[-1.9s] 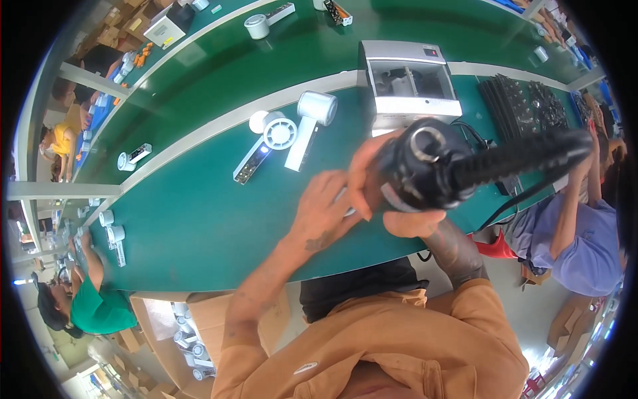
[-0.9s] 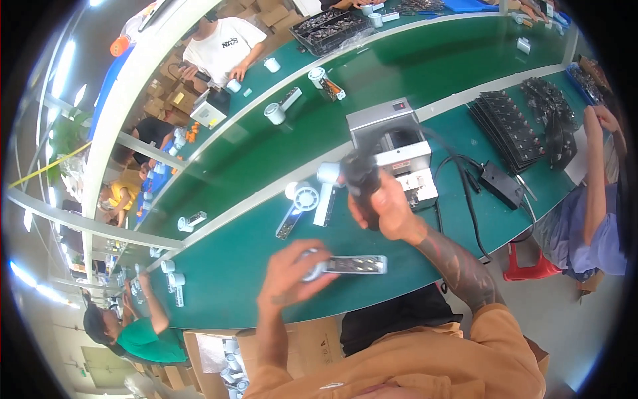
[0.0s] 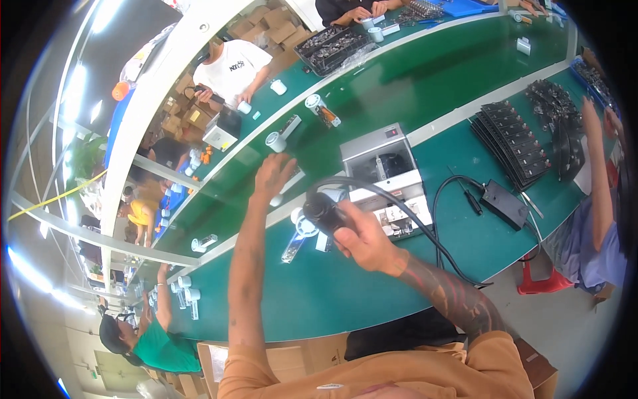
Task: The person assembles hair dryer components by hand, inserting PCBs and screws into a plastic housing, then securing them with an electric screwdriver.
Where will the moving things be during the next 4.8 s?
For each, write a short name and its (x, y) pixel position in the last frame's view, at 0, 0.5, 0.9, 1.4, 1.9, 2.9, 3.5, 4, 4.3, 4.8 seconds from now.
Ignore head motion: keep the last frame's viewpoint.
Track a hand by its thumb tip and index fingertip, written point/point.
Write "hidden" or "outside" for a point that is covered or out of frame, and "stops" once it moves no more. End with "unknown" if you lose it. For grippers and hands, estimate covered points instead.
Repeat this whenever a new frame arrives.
black corded electric screwdriver: (327, 215) (324, 236) (327, 234) (328, 233) (322, 233) (357, 218) (357, 214) (339, 218) (407, 207) (411, 170)
pale blue dryer housing with circuit board: (284, 190) (257, 208) stops
pale blue dryer housing with circuit board: (321, 110) (318, 115) (318, 116) (316, 119) (311, 122) (325, 310) (324, 314) (354, 284) (361, 277) (369, 261)
left hand: (295, 163)/(286, 157) (319, 124)/(310, 124) (321, 121)/(318, 122) (319, 125)/(318, 132) (310, 131)/(311, 132) (353, 324)/(349, 320) (332, 324)/(344, 317) (367, 294)/(376, 281) (374, 288)/(383, 272) (384, 273)/(391, 259)
right hand: (332, 233)/(326, 218) (325, 252)/(319, 225) (327, 251)/(323, 224) (330, 249)/(325, 224) (327, 254)/(323, 222) (364, 229)/(344, 212) (362, 225)/(343, 207) (346, 233)/(330, 212) (449, 215)/(376, 210) (429, 198)/(388, 158)

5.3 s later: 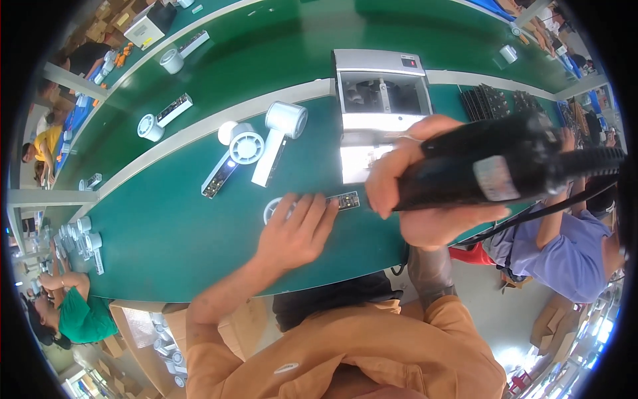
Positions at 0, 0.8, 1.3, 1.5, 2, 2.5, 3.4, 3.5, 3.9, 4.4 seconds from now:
black corded electric screwdriver: (469, 168) (412, 127) (407, 140) (403, 145) (487, 129) (484, 130) (472, 111) (474, 120) (456, 121) (406, 136)
right hand: (512, 216)/(400, 117) (449, 163)/(365, 107) (435, 182)/(356, 123) (439, 192)/(355, 126) (532, 189)/(437, 80) (535, 160)/(441, 92) (520, 168)/(429, 70) (516, 176)/(430, 78) (502, 172)/(414, 103) (450, 172)/(362, 116)

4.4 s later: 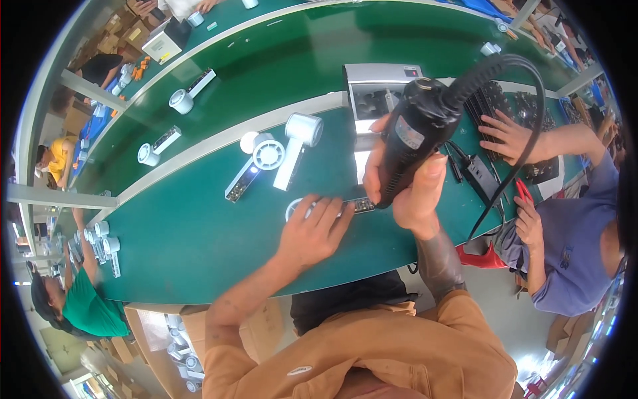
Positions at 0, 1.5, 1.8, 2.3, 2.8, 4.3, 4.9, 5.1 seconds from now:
black corded electric screwdriver: (411, 138) (516, 144) (459, 114) (468, 128) (425, 127) (373, 154) (508, 156) (477, 120)
pale blue dryer housing with circuit board: (331, 208) (329, 206) (330, 204) (329, 211) (346, 214) (338, 219) (348, 213) (347, 213)
left hand: (338, 222)/(346, 205) (335, 220)/(346, 203) (334, 221)/(346, 203) (335, 223)/(331, 192) (341, 222)/(333, 193) (341, 223)/(334, 197) (341, 222)/(336, 189) (339, 221)/(334, 187)
right hand: (450, 165)/(372, 124) (563, 194)/(473, 91) (494, 156)/(416, 93) (511, 153)/(410, 108) (472, 141)/(368, 110) (408, 191)/(324, 158) (556, 198)/(474, 98) (521, 162)/(433, 79)

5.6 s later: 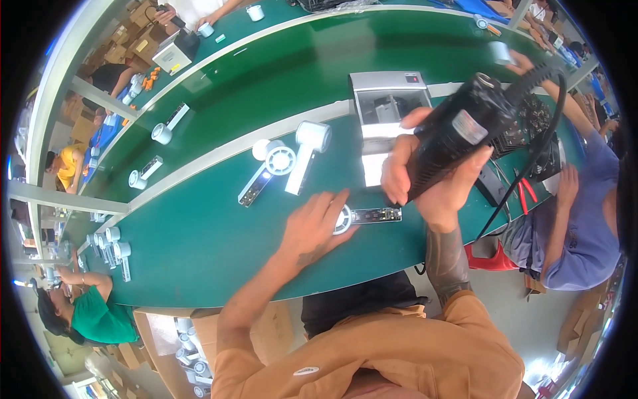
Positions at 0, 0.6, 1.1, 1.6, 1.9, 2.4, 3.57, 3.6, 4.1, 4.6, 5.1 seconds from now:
black corded electric screwdriver: (457, 132) (388, 145) (383, 173) (377, 179) (464, 159) (353, 201) (379, 148) (379, 150) (365, 147) (359, 144) (359, 144)
pale blue dryer housing with circuit board: (358, 216) (349, 219) (345, 226) (343, 227) (358, 216) (345, 228) (346, 220) (345, 221) (342, 222) (345, 220) (348, 222)
left hand: (351, 226)/(345, 192) (352, 226)/(345, 196) (350, 230)/(344, 203) (354, 233)/(349, 205) (351, 226)/(347, 190) (349, 229)/(344, 207) (343, 232)/(338, 205) (343, 232)/(338, 205) (338, 234)/(337, 202) (340, 231)/(340, 200) (341, 228)/(345, 218)
right hand: (494, 149)/(395, 121) (427, 165)/(343, 149) (420, 204)/(332, 178) (398, 206)/(330, 184) (512, 175)/(435, 124) (378, 227)/(334, 171) (402, 166)/(348, 146) (401, 168)/(348, 147) (383, 163)/(343, 144) (377, 145)/(336, 137) (379, 143)/(336, 136)

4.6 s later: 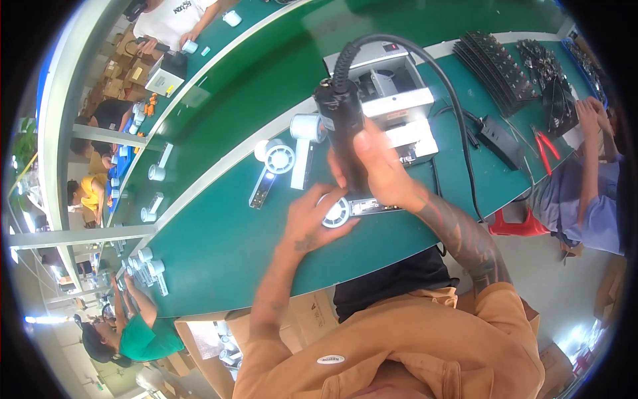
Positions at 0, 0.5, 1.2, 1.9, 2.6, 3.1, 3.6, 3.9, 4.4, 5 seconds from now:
black corded electric screwdriver: (345, 132) (346, 131) (347, 134) (354, 133) (345, 136) (349, 135) (362, 139) (383, 141) (376, 145) (382, 139)
left hand: (353, 218)/(347, 188) (353, 216)/(354, 206) (351, 212)/(350, 208) (355, 211)/(354, 201) stops
right hand: (360, 132)/(323, 128) (362, 129)/(324, 127) (360, 132)/(324, 129) (369, 130)/(330, 125) (361, 132)/(327, 128) (358, 137)/(330, 123) (381, 137)/(330, 123) (407, 138)/(358, 86) (406, 137)/(339, 116) (416, 126)/(348, 130)

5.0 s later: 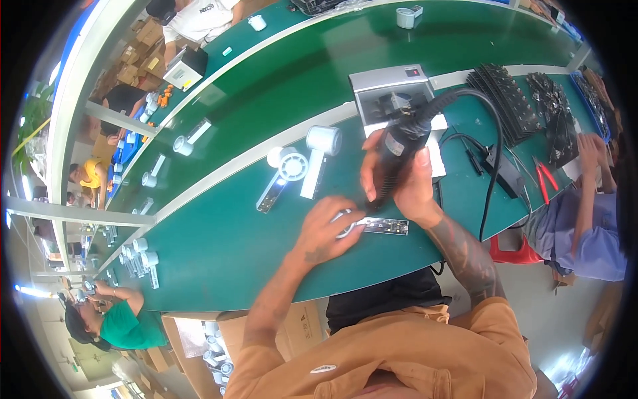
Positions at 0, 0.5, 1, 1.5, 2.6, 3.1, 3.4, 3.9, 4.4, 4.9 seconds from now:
black corded electric screwdriver: (397, 158) (397, 156) (401, 158) (401, 157) (402, 157) (403, 157) (397, 156) (398, 157) (383, 158) (386, 154)
pale blue dryer housing with circuit board: (366, 224) (367, 223) (372, 224) (373, 222) (373, 220) (375, 221) (371, 223) (372, 223) (371, 240) (372, 235)
left hand: (358, 226)/(360, 216) (360, 226)/(362, 215) (367, 225)/(367, 215) (368, 225)/(366, 216) (368, 224)/(366, 214) (368, 224)/(368, 213) (363, 226)/(364, 215) (364, 226)/(365, 214) (365, 239)/(366, 231) (365, 235)/(364, 226)
right hand: (432, 148)/(364, 146) (428, 150)/(366, 136) (441, 155)/(380, 136) (442, 150)/(379, 132) (444, 150)/(380, 134) (443, 151)/(379, 133) (436, 154)/(373, 135) (433, 153)/(373, 134) (368, 177)/(359, 138) (368, 165)/(359, 129)

